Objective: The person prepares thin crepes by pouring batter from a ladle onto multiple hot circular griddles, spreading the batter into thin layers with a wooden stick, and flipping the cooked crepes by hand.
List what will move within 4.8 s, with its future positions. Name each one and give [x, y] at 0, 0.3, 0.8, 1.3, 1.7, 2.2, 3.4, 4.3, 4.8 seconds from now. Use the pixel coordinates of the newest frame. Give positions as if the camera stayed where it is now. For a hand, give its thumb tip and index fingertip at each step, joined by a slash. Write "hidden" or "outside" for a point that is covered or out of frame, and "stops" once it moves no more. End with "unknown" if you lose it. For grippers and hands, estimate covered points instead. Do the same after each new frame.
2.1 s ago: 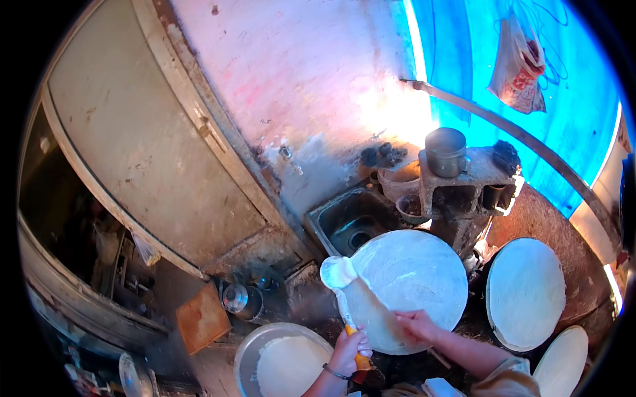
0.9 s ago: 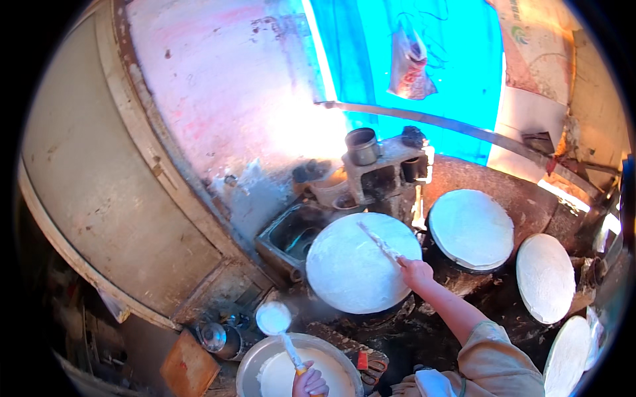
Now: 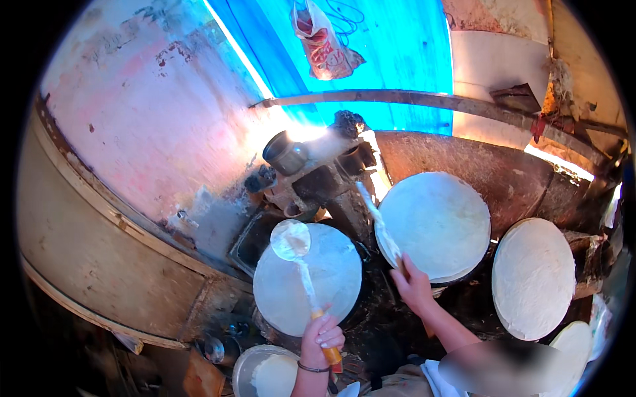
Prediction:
metal ladle with orange handle: [305, 278] [297, 294] [305, 305] [436, 344] outside hidden outside outside outside
flat wooden spreading stick: [392, 248] [365, 236] [588, 203] hidden hidden outside outside outside [245, 374]
thin round crepe: [434, 226] [435, 225] [526, 197] hidden hidden hidden hidden hidden hidden
left hand: [324, 316]/[329, 306] [309, 331]/[311, 322] [315, 342]/[306, 353] [400, 373]/[412, 376] outside unknown
right hand: [396, 274]/[401, 262] [397, 253]/[402, 254] [565, 245]/[562, 252] unknown

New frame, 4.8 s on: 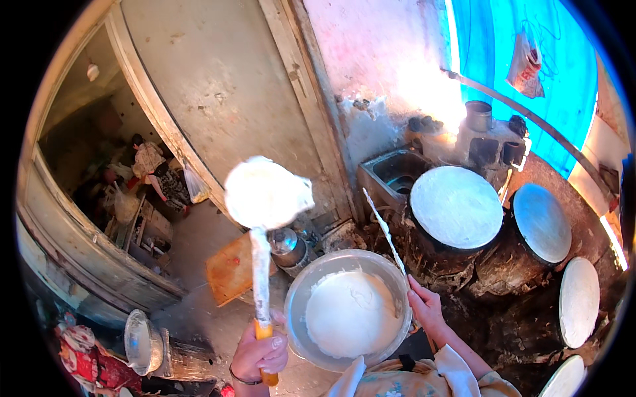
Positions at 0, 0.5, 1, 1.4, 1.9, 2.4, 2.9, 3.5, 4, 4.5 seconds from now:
metal ladle with orange handle: [260, 253] [437, 234] [564, 238] [555, 225] [548, 204] [522, 202] [519, 209] [511, 179] [511, 180] [512, 185]
flat wooden spreading stick: [394, 253] [460, 253] [553, 270] [548, 267] [548, 250] [541, 223] [556, 221] [554, 221] [539, 222] [542, 239]
left hand: [282, 338]/[288, 320] [419, 287]/[426, 278] [556, 261]/[556, 251] [538, 237]/[544, 230] [534, 218]/[539, 211] [520, 221]/[519, 211] [513, 238]/[509, 233] [513, 219]/[514, 221] [519, 227]/[513, 216] [521, 224]/[517, 227]
right hand: [409, 295]/[411, 279] [466, 297]/[471, 283] [545, 284]/[547, 282] [546, 265]/[544, 266] [545, 246]/[543, 246] [543, 235]/[542, 236] [555, 235]/[554, 236] [560, 232]/[558, 234] [555, 238]/[552, 238] [561, 245]/[557, 245]

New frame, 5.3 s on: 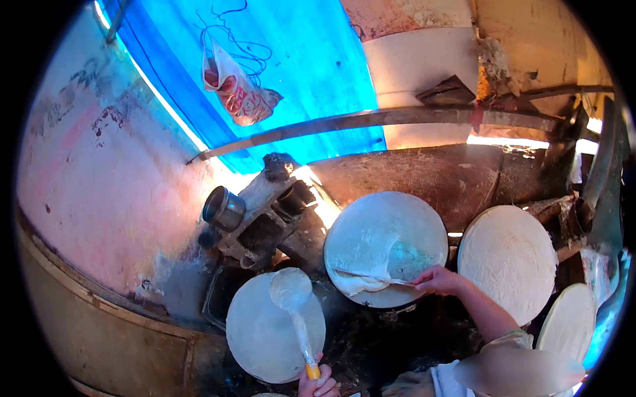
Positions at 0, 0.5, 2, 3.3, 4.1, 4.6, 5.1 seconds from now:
metal ladle with orange handle: [300, 326] [263, 375] [328, 346] [330, 295] [306, 358] [370, 330] [383, 319]
flat wooden spreading stick: [388, 281] [386, 321] [410, 289] [394, 258] [456, 268] [448, 325] [463, 281]
left hand: [312, 370]/[317, 379] outside [325, 391]/[337, 375] [362, 323]/[365, 321] outside/[322, 392] [377, 369]/[378, 363] [387, 358]/[392, 351]
right hand: [413, 288]/[410, 284] [384, 331]/[381, 335] [409, 296]/[409, 287] [406, 301]/[402, 285] [449, 283]/[450, 274] [441, 344]/[444, 331] [466, 309]/[474, 302]

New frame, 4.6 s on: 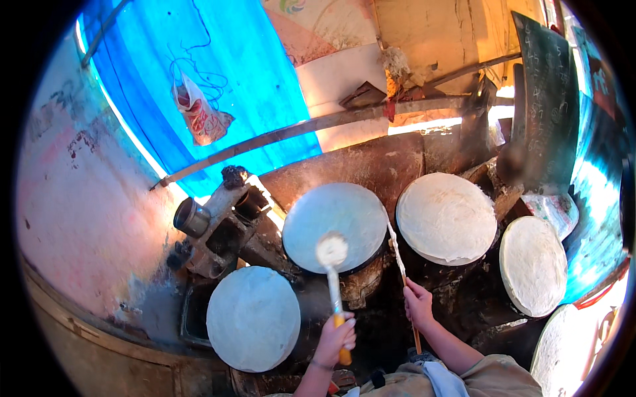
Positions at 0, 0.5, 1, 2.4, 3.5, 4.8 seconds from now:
metal ladle with orange handle: [334, 288] [339, 264] [317, 300] [568, 336] outside outside
flat wooden spreading stick: [402, 273] [405, 238] [443, 159] hidden [438, 368] outside
thin round crepe: [446, 218] [446, 218] [452, 188] outside hidden hidden
left hand: [353, 322]/[351, 317] [354, 299]/[356, 290] [339, 336]/[340, 330] [550, 358]/[557, 358] outside outside
right hand: [403, 291]/[403, 281] [417, 260]/[422, 253] [473, 191]/[473, 191] unknown

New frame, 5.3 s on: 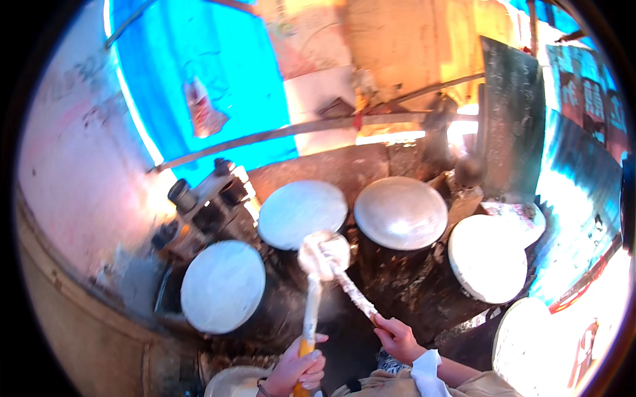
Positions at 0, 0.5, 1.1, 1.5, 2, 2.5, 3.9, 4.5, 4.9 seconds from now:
metal ladle with orange handle: [314, 296] [429, 223] [409, 197] [396, 192] [354, 205] [359, 223] [338, 217] [338, 249] [315, 287]
flat wooden spreading stick: [356, 295] [433, 254] [422, 232] [415, 224] [418, 206] [405, 204] [393, 220] [399, 231] [383, 258]
left hand: [320, 354]/[328, 340] [428, 243]/[425, 230] [396, 217]/[401, 207] [381, 216]/[386, 205] [358, 235]/[355, 225] [355, 257]/[351, 247] [362, 249]/[355, 236] [361, 280]/[354, 268] [340, 325]/[336, 308]
right hand: [377, 331]/[376, 318] [429, 264]/[431, 261] [414, 238]/[415, 236] [412, 230]/[415, 230] [423, 221]/[423, 224] [424, 217]/[423, 218] [420, 222]/[417, 223] [421, 247]/[415, 241] [380, 260]/[377, 259]

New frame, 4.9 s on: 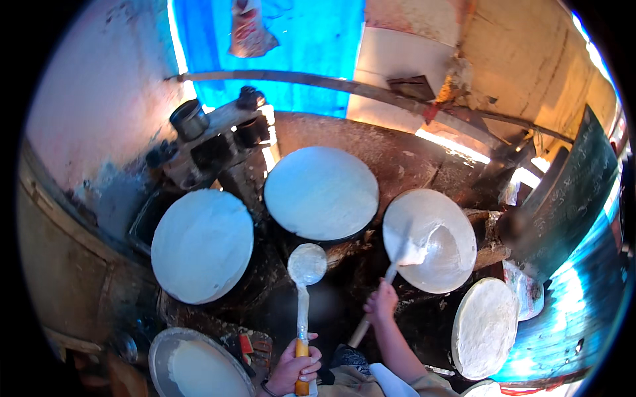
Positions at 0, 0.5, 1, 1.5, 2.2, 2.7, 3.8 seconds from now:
metal ladle with orange handle: [303, 303] [280, 323] [296, 308] [333, 295] [354, 302] [382, 272] [408, 251]
flat wooden spreading stick: [388, 281] [410, 301] [432, 293] [451, 280] [421, 273] [448, 267] [434, 262]
left hand: [314, 360]/[317, 336] [295, 366]/[301, 346] [296, 357]/[304, 336] [317, 341]/[327, 328] [333, 347]/[346, 335] [359, 325]/[371, 308] [406, 278]/[412, 276]
right hand: [383, 282]/[381, 279] [408, 285]/[403, 290] [424, 305]/[419, 311] [449, 289]/[450, 284] [417, 281]/[419, 274] [446, 293]/[443, 286] [435, 284]/[433, 273]

